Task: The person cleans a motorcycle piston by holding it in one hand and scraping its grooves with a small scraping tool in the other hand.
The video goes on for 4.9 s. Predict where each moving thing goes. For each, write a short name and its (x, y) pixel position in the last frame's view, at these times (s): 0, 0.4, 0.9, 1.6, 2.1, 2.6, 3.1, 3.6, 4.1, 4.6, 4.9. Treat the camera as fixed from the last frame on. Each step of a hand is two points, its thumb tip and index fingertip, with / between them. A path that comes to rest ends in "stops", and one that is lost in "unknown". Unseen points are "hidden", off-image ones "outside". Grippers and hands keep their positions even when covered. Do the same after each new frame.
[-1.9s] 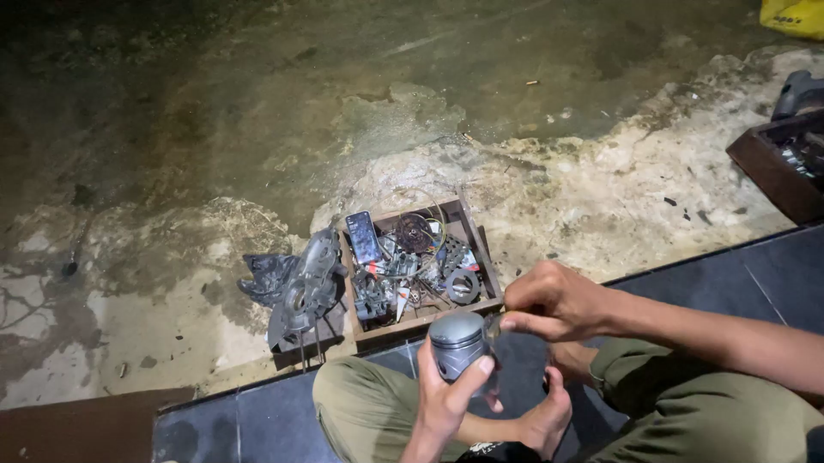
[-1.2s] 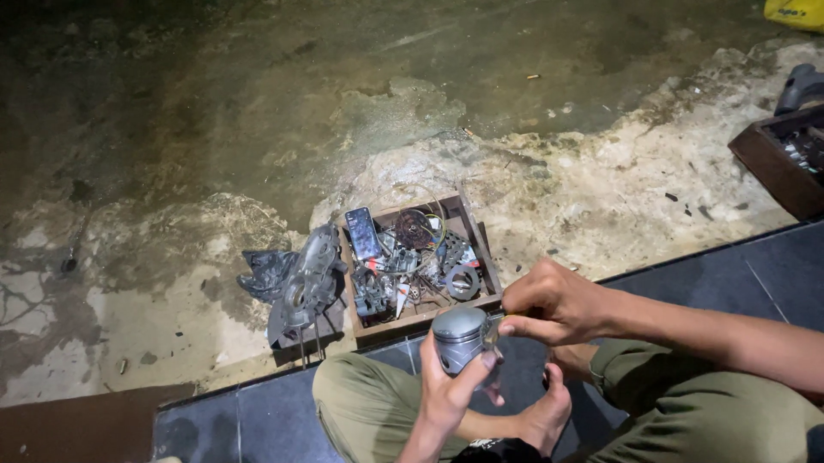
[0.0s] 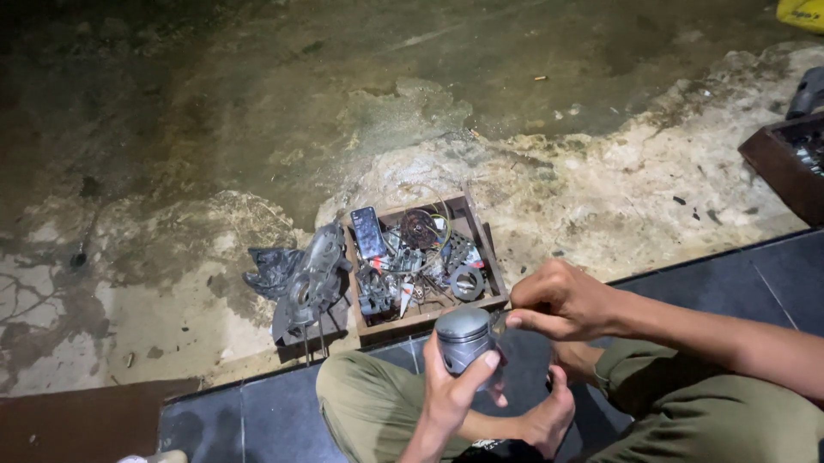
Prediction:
small yellow-handled scraping tool: (502, 320) (500, 321) (502, 333) (503, 323) (507, 330) (505, 338) (504, 333) (503, 305) (490, 339) (489, 321) (489, 321)
left hand: (497, 354)/(479, 320) (495, 354)/(483, 325) (503, 356)/(489, 335) (498, 356)/(484, 330) (503, 357)/(490, 334) (503, 357)/(488, 324) (502, 355)/(486, 323) (485, 341)/(479, 314) (435, 312)/(484, 326) (437, 316)/(491, 330) (438, 313)/(490, 329)
right hand: (507, 321)/(547, 312) (505, 323)/(547, 314) (506, 332)/(542, 319) (509, 320)/(548, 312) (512, 328)/(550, 316) (512, 334)/(548, 322) (511, 329)/(548, 317) (512, 300)/(554, 305) (498, 335)/(532, 339) (497, 323)/(532, 335) (496, 323)/(537, 333)

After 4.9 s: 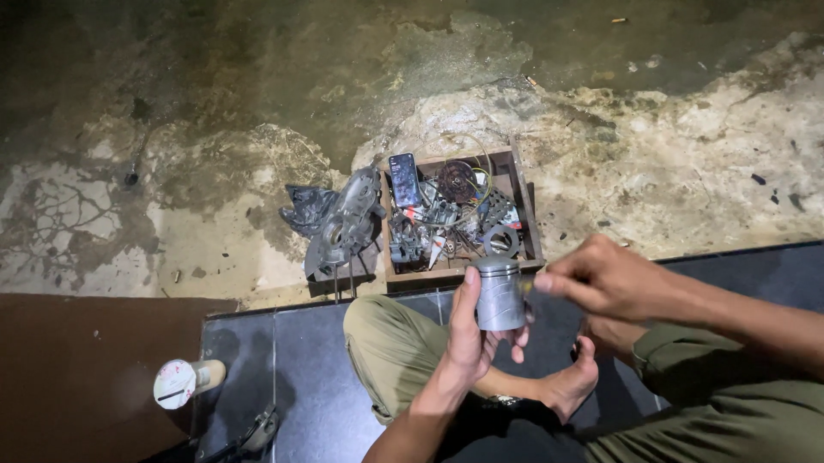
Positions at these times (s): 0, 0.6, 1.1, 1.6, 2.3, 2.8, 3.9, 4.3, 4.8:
small yellow-handled scraping tool: (528, 284) (529, 274) (522, 314) (526, 281) (521, 306) (524, 287) (507, 297) stops
left hand: (474, 270)/(527, 292) (476, 272)/(521, 296) (474, 267)/(519, 291) (472, 267)/(516, 290) (470, 265)/(515, 289) (471, 266)/(522, 291) (469, 263)/(508, 288) (471, 260)/(509, 275) (471, 258)/(510, 286)
right hand: (536, 287)/(579, 303) (539, 276)/(584, 293) (532, 311)/(589, 323) (536, 283)/(585, 300) (527, 303)/(582, 323) (536, 288)/(570, 308) (520, 298)/(573, 311) (518, 303)/(544, 324) (519, 305)/(549, 335)

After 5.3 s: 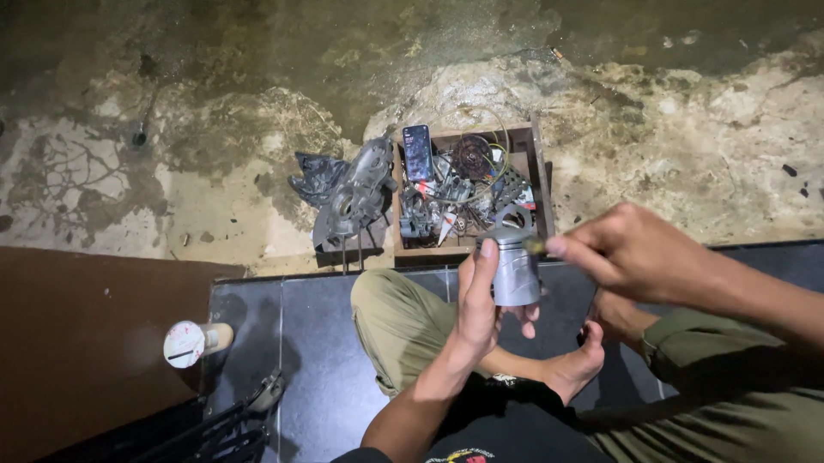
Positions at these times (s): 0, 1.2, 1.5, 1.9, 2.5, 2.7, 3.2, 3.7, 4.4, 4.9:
small yellow-handled scraping tool: (538, 246) (550, 258) (550, 252) (545, 286) (540, 286) (539, 269) (537, 287) (529, 312) (544, 308) (547, 297)
left hand: (493, 241)/(537, 256) (480, 246)/(547, 257) (477, 246)/(549, 253) (480, 245)/(548, 281) (472, 242)/(535, 274) (466, 242)/(540, 272) (467, 248)/(528, 263) (480, 242)/(539, 275) (499, 249)/(548, 281) (496, 248)/(540, 279)
right hand: (550, 250)/(604, 276) (559, 261)/(611, 280) (564, 253)/(615, 270) (556, 291)/(589, 310) (549, 295)/(544, 320) (554, 272)/(609, 287) (551, 292)/(602, 302) (542, 313)/(591, 314) (561, 308)/(610, 315) (561, 300)/(606, 312)

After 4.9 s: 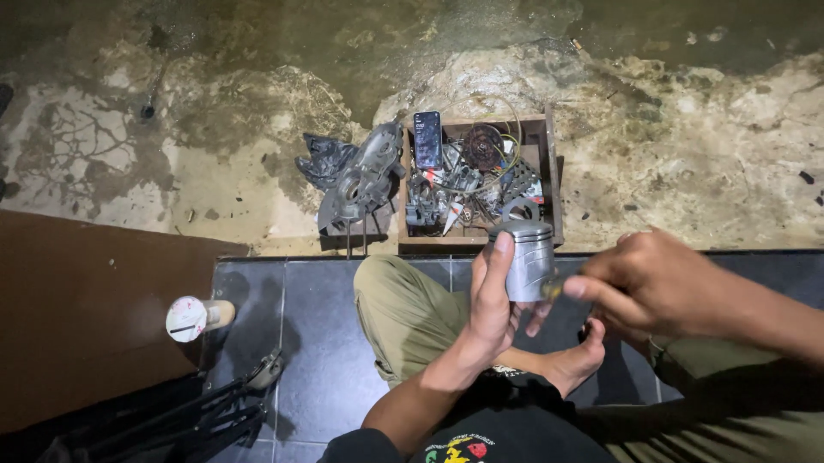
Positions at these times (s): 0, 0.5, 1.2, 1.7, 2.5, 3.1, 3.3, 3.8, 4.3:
silver motorcycle piston: (528, 261) (524, 259) (523, 258) (517, 257) (526, 270) (524, 279) stops
small yellow-handled scraping tool: (555, 289) (553, 270) (544, 284) (545, 287) (563, 250) (567, 260) stops
left hand: (506, 236)/(549, 271) (502, 232)/(542, 266) (497, 231)/(547, 269) (491, 233)/(542, 268) (509, 248)/(548, 252) (510, 259)/(537, 253) (509, 257)/(540, 256) (508, 258)/(544, 264) (511, 263)/(543, 264)
right hand: (569, 293)/(614, 307) (570, 272)/(627, 286) (559, 289)/(602, 306) (557, 293)/(598, 306) (577, 252)/(627, 267) (581, 258)/(633, 269) (578, 259)/(630, 270) (577, 262)/(630, 271) (583, 261)/(639, 268)

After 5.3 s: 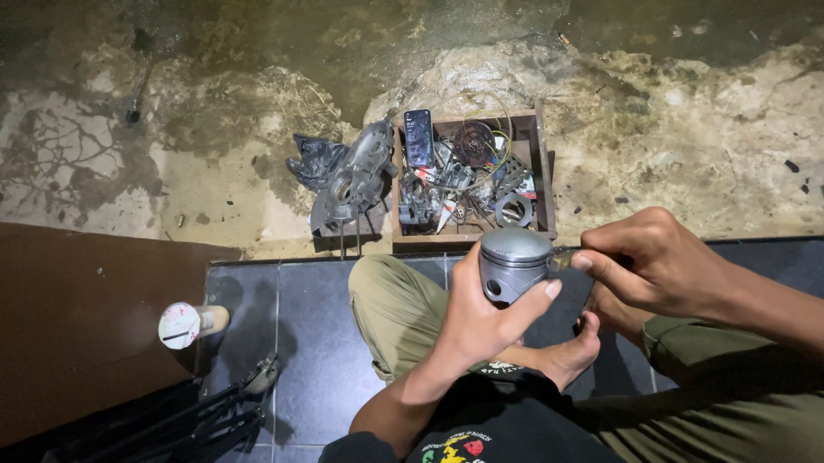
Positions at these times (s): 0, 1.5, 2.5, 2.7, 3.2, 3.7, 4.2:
silver motorcycle piston: (515, 266) (524, 253) (522, 289) (524, 288) (521, 275) (512, 260) (530, 257)
small yellow-handled scraping tool: (563, 260) (559, 225) (575, 269) (576, 273) (572, 269) (550, 263) (520, 234)
left hand: (554, 283)/(536, 249) (549, 265)/(542, 246) (531, 303)/(563, 284) (545, 309)/(559, 288) (558, 298)/(544, 255) (549, 276)/(484, 231) (554, 274)/(507, 240)
right hand: (575, 260)/(627, 270) (574, 230)/(623, 253) (585, 266)/(638, 274) (586, 269)/(639, 276) (583, 263)/(641, 276) (568, 264)/(623, 283) (534, 240)/(584, 267)

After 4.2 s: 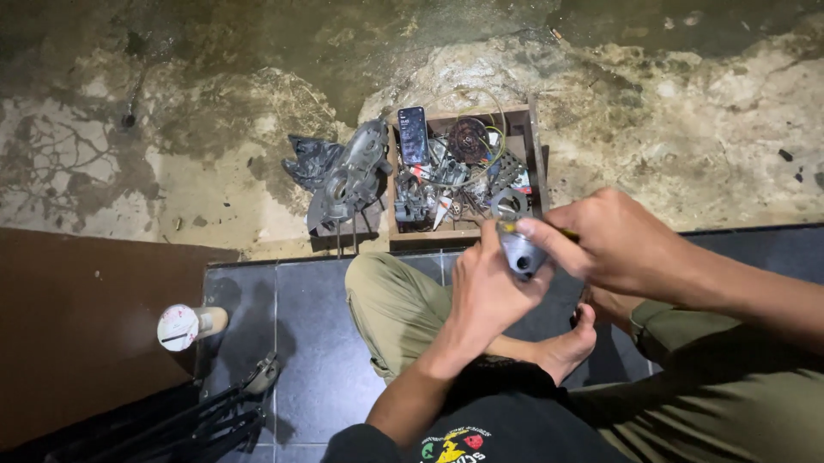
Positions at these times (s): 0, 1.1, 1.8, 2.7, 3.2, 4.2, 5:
silver motorcycle piston: (521, 250) (506, 288) (507, 290) (498, 270) (521, 254) (500, 307) (501, 291)
small yellow-handled scraping tool: (510, 226) (558, 269) (563, 271) (540, 270) (516, 267) (556, 279) (549, 284)
left hand: (545, 266)/(498, 234) (509, 304)/(545, 292) (526, 317)/(543, 287) (530, 286)/(514, 255) (572, 331)/(518, 288) (468, 316)/(549, 319) (524, 312)/(544, 299)
right hand: (524, 232)/(574, 258) (565, 265)/(613, 273) (569, 266)/(616, 276) (554, 267)/(602, 284) (525, 275)/(558, 261) (566, 276)/(607, 277) (558, 279)/(610, 290)

